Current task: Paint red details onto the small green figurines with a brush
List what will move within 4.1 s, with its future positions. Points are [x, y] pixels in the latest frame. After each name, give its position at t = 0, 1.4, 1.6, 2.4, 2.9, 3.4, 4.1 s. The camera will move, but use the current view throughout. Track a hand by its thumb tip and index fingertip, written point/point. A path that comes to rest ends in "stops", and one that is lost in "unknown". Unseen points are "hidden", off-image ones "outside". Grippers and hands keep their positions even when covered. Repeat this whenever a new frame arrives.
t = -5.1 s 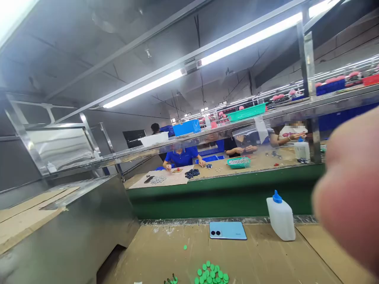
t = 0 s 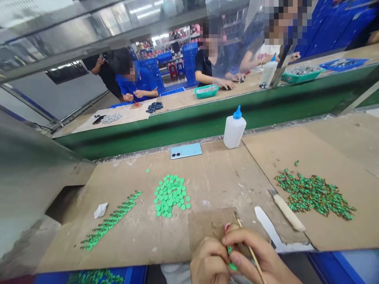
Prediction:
wooden-handled paintbrush: [250, 248] [280, 277] [279, 273] [278, 267] [277, 272] [275, 270] [275, 269]
green figurine on round base: [231, 259] [237, 262] [242, 268] [245, 265] [243, 265] [243, 266] [241, 260]
left hand: [229, 262]/[232, 274] [239, 269]/[219, 283] [251, 278]/[222, 282] [244, 274]/[236, 278] [243, 269]/[224, 283] [251, 275]/[221, 276] [244, 271]/[226, 269]
right hand: [231, 254]/[223, 248] [250, 275]/[240, 259] [253, 268]/[239, 247] [248, 261]/[240, 249] [246, 262]/[239, 248] [245, 261]/[238, 248] [246, 260]/[237, 242]

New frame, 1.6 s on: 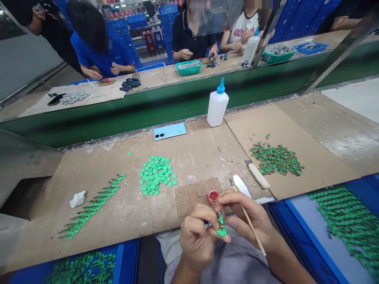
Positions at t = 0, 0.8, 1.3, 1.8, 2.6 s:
left hand: [228, 231]/[205, 239] [223, 229]/[216, 233] [222, 226]/[207, 240] [228, 228]/[204, 235] [223, 227]/[209, 228]

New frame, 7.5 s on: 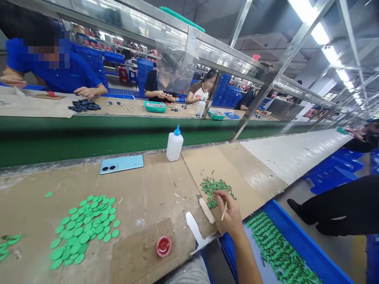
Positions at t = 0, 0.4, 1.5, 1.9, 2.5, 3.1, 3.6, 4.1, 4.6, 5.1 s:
wooden-handled paintbrush: [224, 211] [229, 199] [224, 198] [233, 224] [195, 276] [202, 257] [201, 238] [184, 238] stops
round green base disc: hidden hidden hidden [130, 273] [139, 276] [148, 278] [144, 269] [143, 278] [143, 282] outside
small green figurine: hidden hidden hidden [219, 211] outside [193, 253] [189, 235] hidden hidden hidden
right hand: [216, 195]/[212, 195] [219, 193]/[217, 194] [216, 198]/[216, 197] [219, 208]/[218, 219] [176, 280]/outside [194, 249]/[185, 266] [189, 233]/[185, 248] [171, 232]/[177, 252] stops

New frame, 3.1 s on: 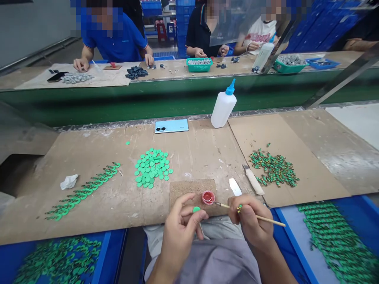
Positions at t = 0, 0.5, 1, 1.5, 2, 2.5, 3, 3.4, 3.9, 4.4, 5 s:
wooden-handled paintbrush: [250, 215] [249, 200] [229, 194] [227, 193] [227, 194] [258, 226] [254, 238] [250, 236] [238, 236] [242, 244] [270, 235]
round green base disc: [197, 210] [193, 204] [192, 208] [192, 211] [192, 216] [201, 214] [203, 218] [203, 218] [197, 215] [202, 219] [204, 223]
small green figurine: [239, 208] [235, 194] hidden hidden hidden [249, 222] [237, 233] [234, 230] [217, 230] [223, 244] [248, 231]
left hand: [202, 208]/[197, 196] [197, 204]/[195, 198] [200, 207]/[191, 207] [194, 211]/[196, 207] [199, 216]/[190, 215] [206, 216]/[207, 208] [206, 224]/[208, 212] [206, 225]/[207, 212] [199, 219]/[201, 210] [203, 223]/[207, 213] [208, 228]/[207, 218]
right hand: [242, 206]/[230, 215] [236, 192]/[230, 202] [218, 186]/[221, 202] [212, 186]/[218, 201] [214, 186]/[220, 202] [258, 216]/[237, 230] [244, 234]/[227, 242] [242, 231]/[227, 241] [221, 234]/[217, 242] [226, 247]/[224, 255] [252, 233]/[236, 238]

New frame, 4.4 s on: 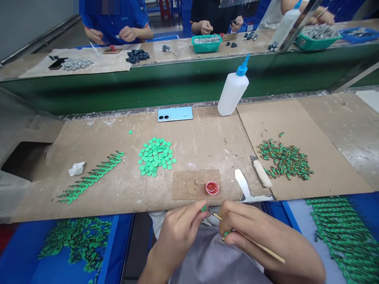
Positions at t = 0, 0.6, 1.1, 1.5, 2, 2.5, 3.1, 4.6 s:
wooden-handled paintbrush: [246, 237] [279, 232] [264, 231] [258, 229] [256, 255] [257, 253] [271, 243] [246, 206]
round green base disc: [204, 209] [206, 213] [205, 214] [206, 214] [207, 216] [207, 215] [214, 223] [203, 206]
small green figurine: [225, 235] [254, 225] [239, 229] [233, 226] [232, 252] [230, 250] [240, 237] [223, 194]
left hand: [205, 212]/[210, 203] [210, 217]/[210, 208] [214, 217]/[212, 208] [213, 218]/[211, 209] [205, 217]/[211, 211] [209, 219]/[211, 212] [224, 231]/[219, 220] [209, 210]/[208, 199]
right hand: [228, 239]/[226, 244] [259, 229]/[240, 231] [245, 234]/[228, 235] [238, 231]/[225, 233] [235, 258]/[233, 260] [236, 256]/[233, 257] [247, 243]/[234, 243] [225, 199]/[219, 191]

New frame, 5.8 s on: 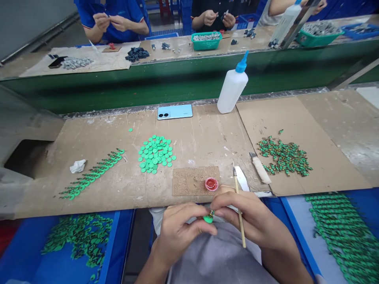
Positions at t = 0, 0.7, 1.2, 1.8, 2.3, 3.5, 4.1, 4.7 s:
round green base disc: [208, 219] [211, 223] [212, 233] [217, 239] [216, 234] [212, 230] [216, 229] [213, 227]
small green figurine: [211, 213] [212, 217] [215, 226] [218, 229] [217, 225] [214, 218] stops
left hand: [219, 223]/[213, 220] [224, 234]/[214, 223] [227, 243]/[211, 236] [235, 258]/[205, 248] [226, 239]/[208, 241] [213, 229]/[188, 240] [228, 239]/[207, 235] [212, 225]/[203, 235]
right hand: [218, 213]/[212, 216] [221, 221]/[212, 221] [224, 230]/[216, 230] [225, 228]/[217, 231] [221, 226]/[216, 220] [219, 221]/[211, 211] [221, 218]/[214, 212] [221, 219]/[215, 212]

